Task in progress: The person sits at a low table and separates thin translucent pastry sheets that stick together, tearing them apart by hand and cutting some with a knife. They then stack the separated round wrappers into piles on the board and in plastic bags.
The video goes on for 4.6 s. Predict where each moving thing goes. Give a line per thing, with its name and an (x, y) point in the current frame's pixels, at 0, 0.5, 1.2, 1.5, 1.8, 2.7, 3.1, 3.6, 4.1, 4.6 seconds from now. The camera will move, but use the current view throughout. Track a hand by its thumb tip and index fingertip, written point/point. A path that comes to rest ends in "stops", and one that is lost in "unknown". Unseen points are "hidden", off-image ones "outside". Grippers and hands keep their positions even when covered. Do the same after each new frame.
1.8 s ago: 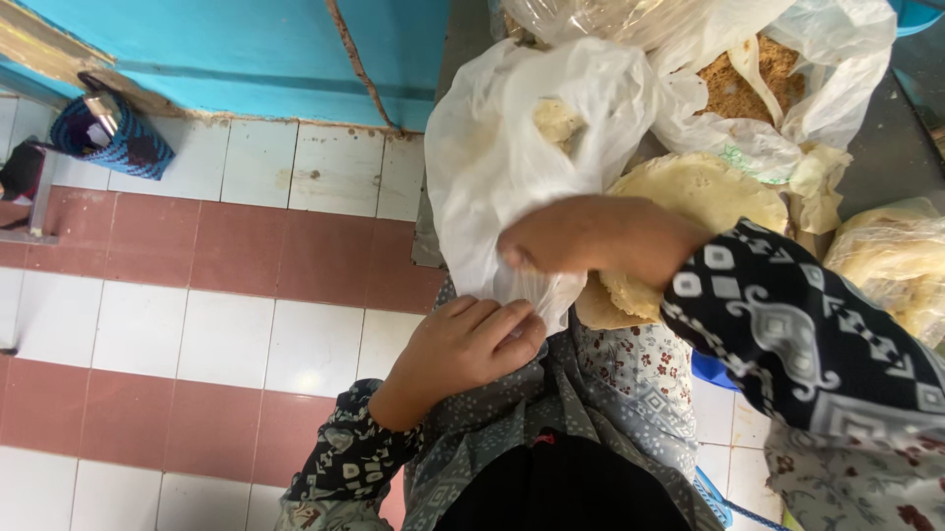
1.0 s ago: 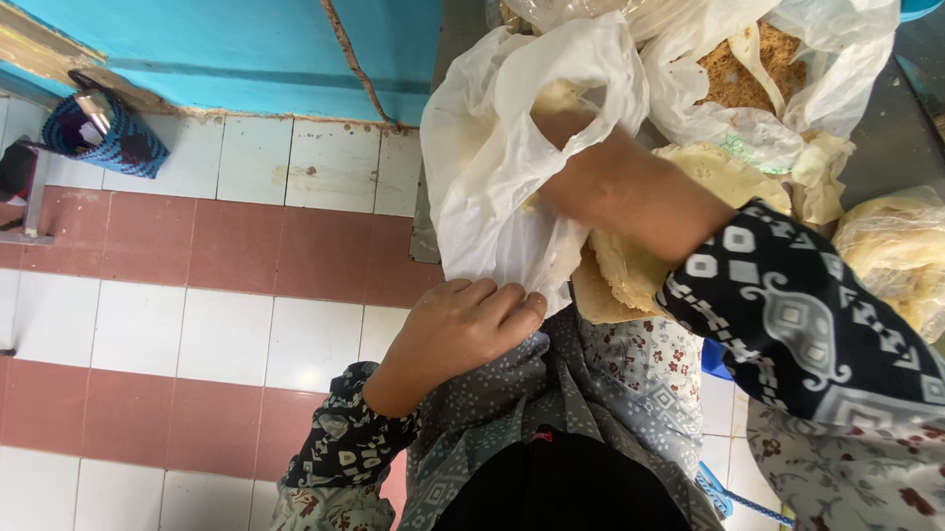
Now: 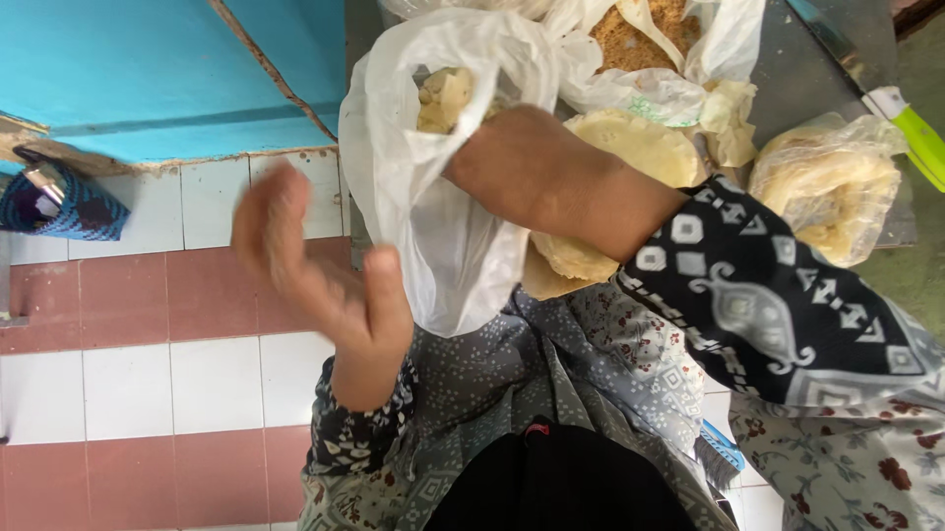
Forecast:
white plastic bag with pastry scraps: (440, 170) (419, 147) (411, 141) stops
small stack of round pastry wrappers: (628, 162) (628, 162) (628, 162) (612, 196) (622, 203) (608, 169) (647, 121) (589, 213) (586, 248) (440, 321)
thin round pastry wrapper: hidden hidden hidden hidden hidden hidden hidden hidden (608, 235) (669, 208)
left hand: (397, 256)/(341, 196) (448, 152)/(436, 138) (572, 291)/(591, 268) (572, 284)/(591, 258) (558, 267)/(553, 251) (579, 265)/(585, 243) (498, 198)/(585, 182) (473, 228)/(558, 207) (519, 248)/(564, 227) (368, 324)/(408, 290)
right hand: (465, 170)/(446, 153) (715, 228)/(707, 239) (621, 250)/(622, 231) (646, 191)/(644, 189) (612, 227)/(606, 209) (657, 162)/(655, 177) (620, 252)/(603, 225) (565, 318)/(566, 277) (669, 214)/(657, 204) (766, 177)/(748, 153)

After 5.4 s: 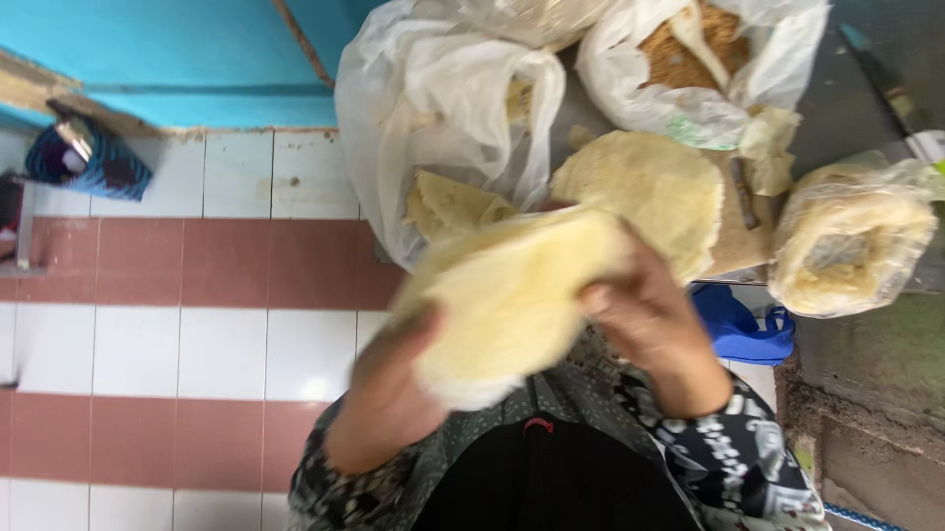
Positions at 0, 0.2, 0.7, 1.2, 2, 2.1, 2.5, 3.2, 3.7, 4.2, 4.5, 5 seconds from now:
small stack of round pastry wrappers: (509, 302) (670, 233) (655, 216) (653, 216) (641, 215) (638, 215) (652, 207) (666, 175) stops
thin round pastry wrapper: (455, 207) (455, 207) (455, 207) (455, 207) (455, 207) (455, 207) (455, 207) (455, 207) (455, 207) (455, 218) (459, 218) (467, 283)
thin round pastry wrapper: hidden hidden (659, 213) (660, 212) (840, 85) (915, 78) (832, 183) (519, 231) (317, 279) (333, 297) (376, 340) (363, 364)
left hand: (428, 310)/(476, 260) (601, 219)/(603, 180) (580, 264)/(565, 234) (590, 289)/(581, 276) (618, 293)/(583, 277) (620, 286)/(594, 264) (649, 251)/(645, 245) (512, 197)/(512, 188) (311, 250)/(322, 243) (337, 290)/(344, 285) (408, 261)/(392, 211) (409, 297)/(408, 284)
right hand: (595, 290)/(580, 214) (705, 225)/(719, 181) (636, 286)/(644, 260) (639, 286)/(642, 266) outside outside outside (541, 231)/(539, 159) (504, 177)/(509, 178) (460, 206)/(456, 191) (475, 197)/(476, 182) (495, 227)/(475, 209)

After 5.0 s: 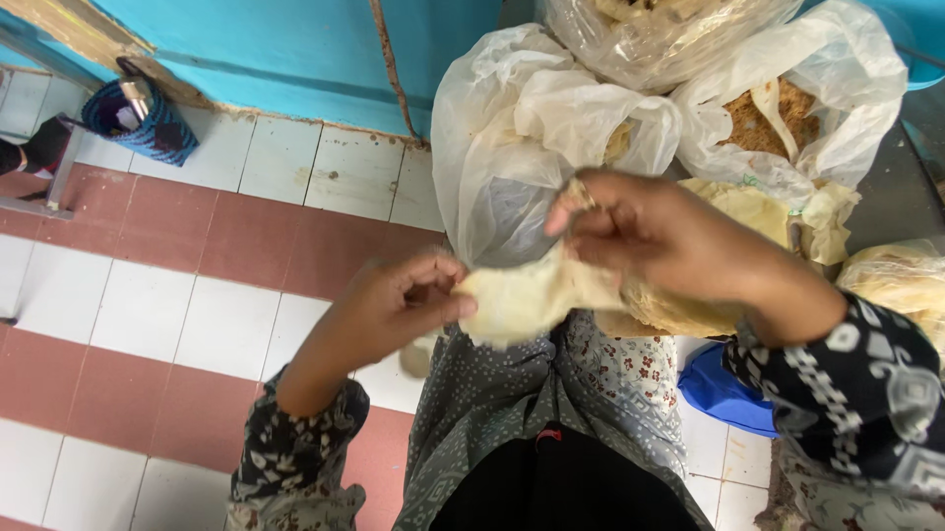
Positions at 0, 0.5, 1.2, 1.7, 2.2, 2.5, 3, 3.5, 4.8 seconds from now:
small stack of round pastry wrappers: (731, 218) (731, 218) (731, 218) (731, 218) (718, 220) (714, 252) (747, 239) (684, 265) (708, 230)
thin round pastry wrapper: (529, 295) (515, 221) (516, 250) hidden hidden hidden hidden hidden hidden
thin round pastry wrapper: (418, 354) (436, 247) (495, 196) (505, 221) (511, 225) stops
thin round pastry wrapper: hidden hidden hidden hidden hidden hidden hidden (694, 262) (659, 269)
left hand: (467, 299)/(465, 287) (460, 196)/(441, 192) (443, 194)/(445, 181) (478, 269)/(488, 258) (492, 310)/(492, 282) (597, 321)/(611, 305) (653, 293)/(657, 268) (599, 281)/(600, 245) (592, 282)/(597, 275)
right hand: (568, 246)/(551, 226) (564, 173)/(566, 164) (541, 177)/(528, 165) (574, 263)/(551, 253) (644, 284)/(635, 263) (726, 322)/(733, 304) (804, 242)/(802, 240) (669, 334)/(676, 313) (725, 292)/(727, 288)

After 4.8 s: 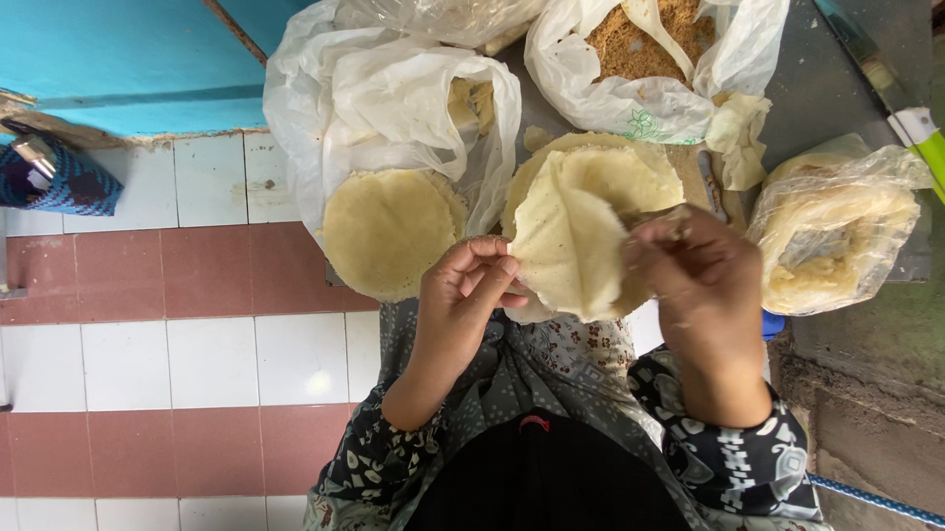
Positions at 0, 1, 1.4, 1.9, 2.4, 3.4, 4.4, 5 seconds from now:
small stack of round pastry wrappers: (605, 184) (626, 198) (610, 215) stops
thin round pastry wrapper: (569, 236) (356, 299) (394, 311) (477, 412) (416, 345) (436, 398) (390, 209) (391, 226)
left hand: (506, 264)/(512, 253) (362, 293)/(363, 257) (387, 320)/(395, 273) (452, 398)/(453, 396) (378, 362)/(411, 325) (416, 390)/(408, 365) (384, 255)/(380, 248) (395, 311)/(391, 292)
right hand: (637, 249)/(636, 246) (606, 256)/(615, 247) (449, 312)/(437, 284) (501, 364)/(485, 337) (452, 387)/(429, 358) (462, 371)/(453, 365) (452, 245)/(440, 242) (480, 281)/(469, 263)

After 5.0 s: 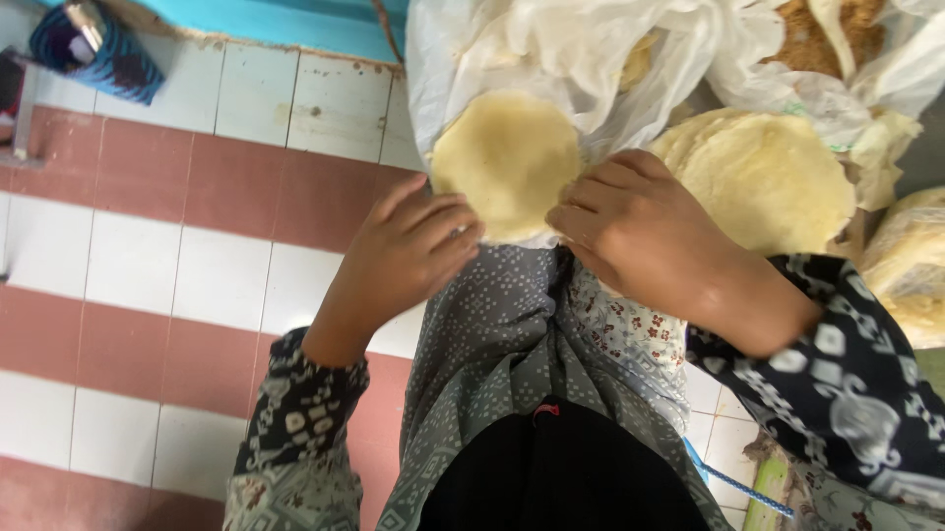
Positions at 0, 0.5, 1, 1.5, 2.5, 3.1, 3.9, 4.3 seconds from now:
thin round pastry wrapper: (771, 183) (753, 199) (756, 178) (755, 180) (763, 181) (758, 201) stops
left hand: (472, 256)/(475, 235) (645, 269)/(646, 256) (674, 244)/(677, 219) (690, 244)/(694, 230) (692, 252)/(693, 240) (646, 270)/(642, 259) (625, 268)/(619, 253) (635, 262)/(636, 244)
right hand: (579, 243)/(572, 222) (714, 286)/(714, 251) (766, 232)/(769, 219) (731, 246)/(734, 228) (729, 252)/(737, 238) outside (822, 311)/(832, 287) (792, 305)/(801, 286)

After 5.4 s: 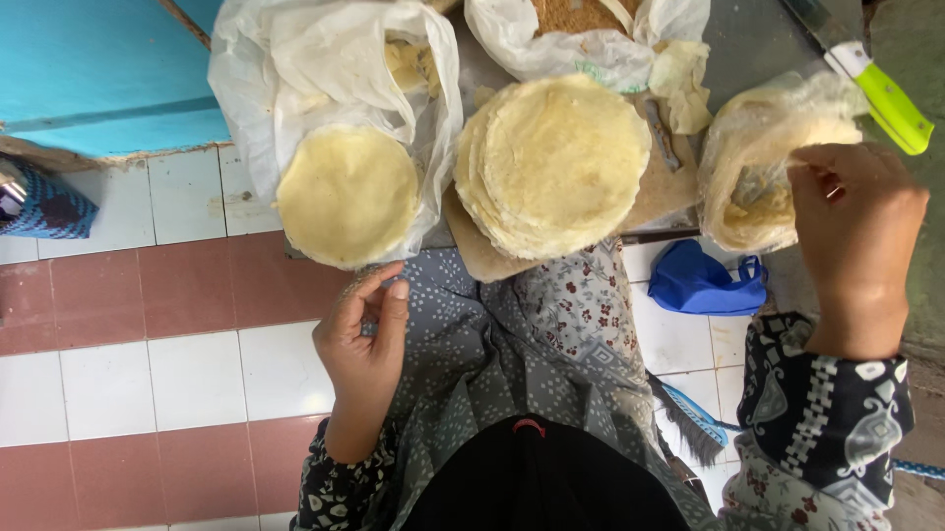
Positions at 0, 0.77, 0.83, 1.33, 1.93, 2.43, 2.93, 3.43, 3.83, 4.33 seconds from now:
thin round pastry wrapper: (567, 158) (567, 158) (567, 158) (567, 158) (567, 158) (571, 150) (568, 130) (569, 153) stops
left hand: (402, 286)/(395, 267) (531, 397)/(534, 362) (578, 430)/(594, 397) (609, 428)/(631, 406) (483, 215)/(482, 200) (499, 231)/(489, 226) (541, 226)/(555, 186) (528, 237)/(544, 237) (530, 238)/(542, 230) (534, 238)/(543, 228)
right hand: (803, 170)/(809, 161) (836, 180)/(817, 162) (841, 185)/(814, 170) (837, 158)/(849, 145) (674, 190)/(659, 177) (536, 225)/(541, 214) (602, 202)/(591, 180) (581, 237)/(573, 219) (556, 240)/(559, 188) (560, 220)/(551, 203)

